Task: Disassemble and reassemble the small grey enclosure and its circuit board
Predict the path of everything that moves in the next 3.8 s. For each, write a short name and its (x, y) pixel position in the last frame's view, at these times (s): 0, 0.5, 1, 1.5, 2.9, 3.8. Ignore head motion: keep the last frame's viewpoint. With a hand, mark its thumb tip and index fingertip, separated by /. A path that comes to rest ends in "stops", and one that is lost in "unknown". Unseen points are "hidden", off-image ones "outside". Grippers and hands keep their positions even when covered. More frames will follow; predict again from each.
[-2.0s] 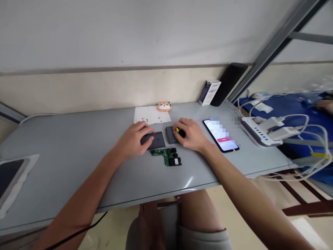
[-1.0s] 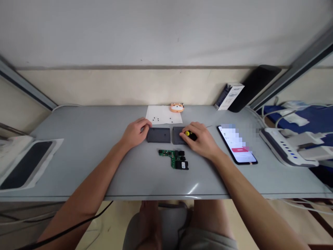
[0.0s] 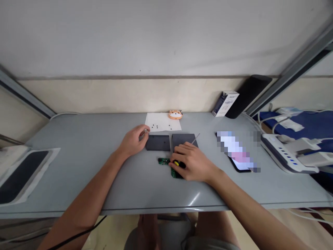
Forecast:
black and yellow screwdriver: (181, 163) (187, 150) (189, 145) (190, 144) (191, 154) (190, 171)
left hand: (148, 134)/(150, 135) (150, 136)/(149, 137) (150, 138)/(148, 138) (145, 132)/(143, 136) (142, 136)/(144, 141) (142, 141)/(140, 143)
right hand: (169, 164)/(172, 165) (179, 145)/(180, 149) (180, 141)/(182, 144) (182, 141)/(181, 142) (182, 152)/(179, 145) (178, 168)/(176, 166)

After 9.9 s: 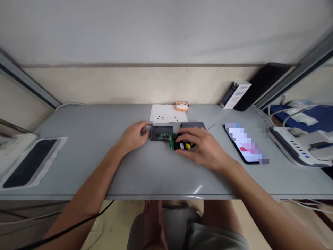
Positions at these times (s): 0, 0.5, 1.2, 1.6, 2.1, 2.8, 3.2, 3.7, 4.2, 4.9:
black and yellow screwdriver: (191, 144) (180, 133) (188, 127) (204, 115) (197, 116) (200, 115) stops
green circuit board: (174, 141) (168, 131) (168, 135) stops
flat grey enclosure base: (161, 132) (160, 136) (161, 138) (165, 136) (163, 137) (163, 137) (162, 137) (163, 138) stops
left hand: (148, 131)/(151, 126) (151, 129)/(153, 133) (150, 130)/(154, 126) (174, 142)/(177, 124) (169, 142)/(170, 122) (170, 142)/(171, 129) (169, 142)/(171, 130) (155, 132)/(157, 130) stops
right hand: (175, 149)/(175, 143) (167, 138)/(167, 131) (177, 127)/(173, 123) (213, 100)/(201, 112) (197, 104)/(194, 116) (210, 100)/(198, 114) (214, 97)/(201, 113) stops

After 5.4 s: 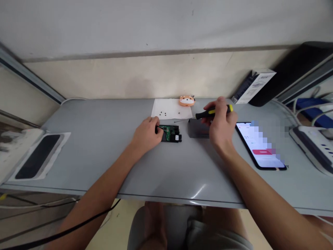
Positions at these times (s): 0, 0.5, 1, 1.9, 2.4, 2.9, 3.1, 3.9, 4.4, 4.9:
black and yellow screwdriver: (205, 114) (207, 114) (208, 116) (204, 118) (202, 119) (198, 115) (196, 117) (194, 119) (186, 114) (186, 110)
left hand: (156, 129)/(159, 128) (157, 127)/(160, 123) (172, 139)/(176, 128) (171, 132)/(172, 131) (171, 132)/(171, 134) (175, 140)/(173, 122) (174, 142)/(175, 124) (173, 140)/(175, 130) (173, 141)/(171, 134) (173, 140)/(171, 136)
right hand: (221, 92)/(206, 111) (224, 90)/(207, 112) (224, 91)/(209, 112) (219, 92)/(206, 114) (213, 95)/(203, 114) (204, 101)/(200, 108) (198, 105)/(197, 110) (193, 108)/(194, 113) (177, 103)/(192, 110) (194, 87)/(186, 99)

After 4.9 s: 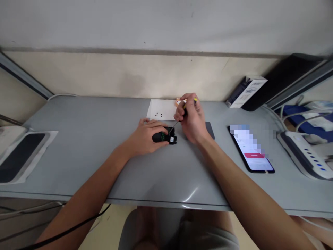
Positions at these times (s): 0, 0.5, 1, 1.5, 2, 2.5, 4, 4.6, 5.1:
black and yellow screwdriver: (183, 112) (189, 109) (192, 108) (195, 106) (190, 109) (188, 111) (186, 111) (183, 112) (183, 112)
left hand: (168, 143)/(167, 138) (170, 142)/(167, 135) (166, 133)/(166, 136) (168, 132)/(167, 133) (170, 142)/(171, 127) (170, 142)/(171, 131) (170, 143)/(171, 132) (170, 142)/(166, 137) (168, 144)/(166, 137)
right hand: (191, 90)/(183, 101) (215, 83)/(186, 99) (222, 80)/(191, 97) (229, 79)/(194, 96) (220, 79)/(193, 99) (207, 83)/(188, 102) (207, 83)/(187, 103) (199, 84)/(185, 100) (196, 87)/(185, 101)

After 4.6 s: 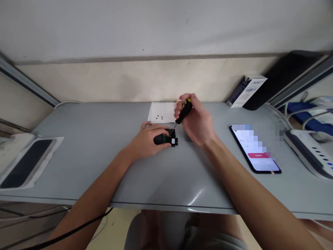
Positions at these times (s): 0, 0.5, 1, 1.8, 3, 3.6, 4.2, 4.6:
black and yellow screwdriver: (183, 115) (182, 114) (181, 113) (185, 111) hidden (226, 140) (185, 117) (181, 111)
right hand: (196, 86)/(184, 103) (193, 90)/(184, 104) (188, 93)/(183, 105) (195, 89)/(182, 101) unknown

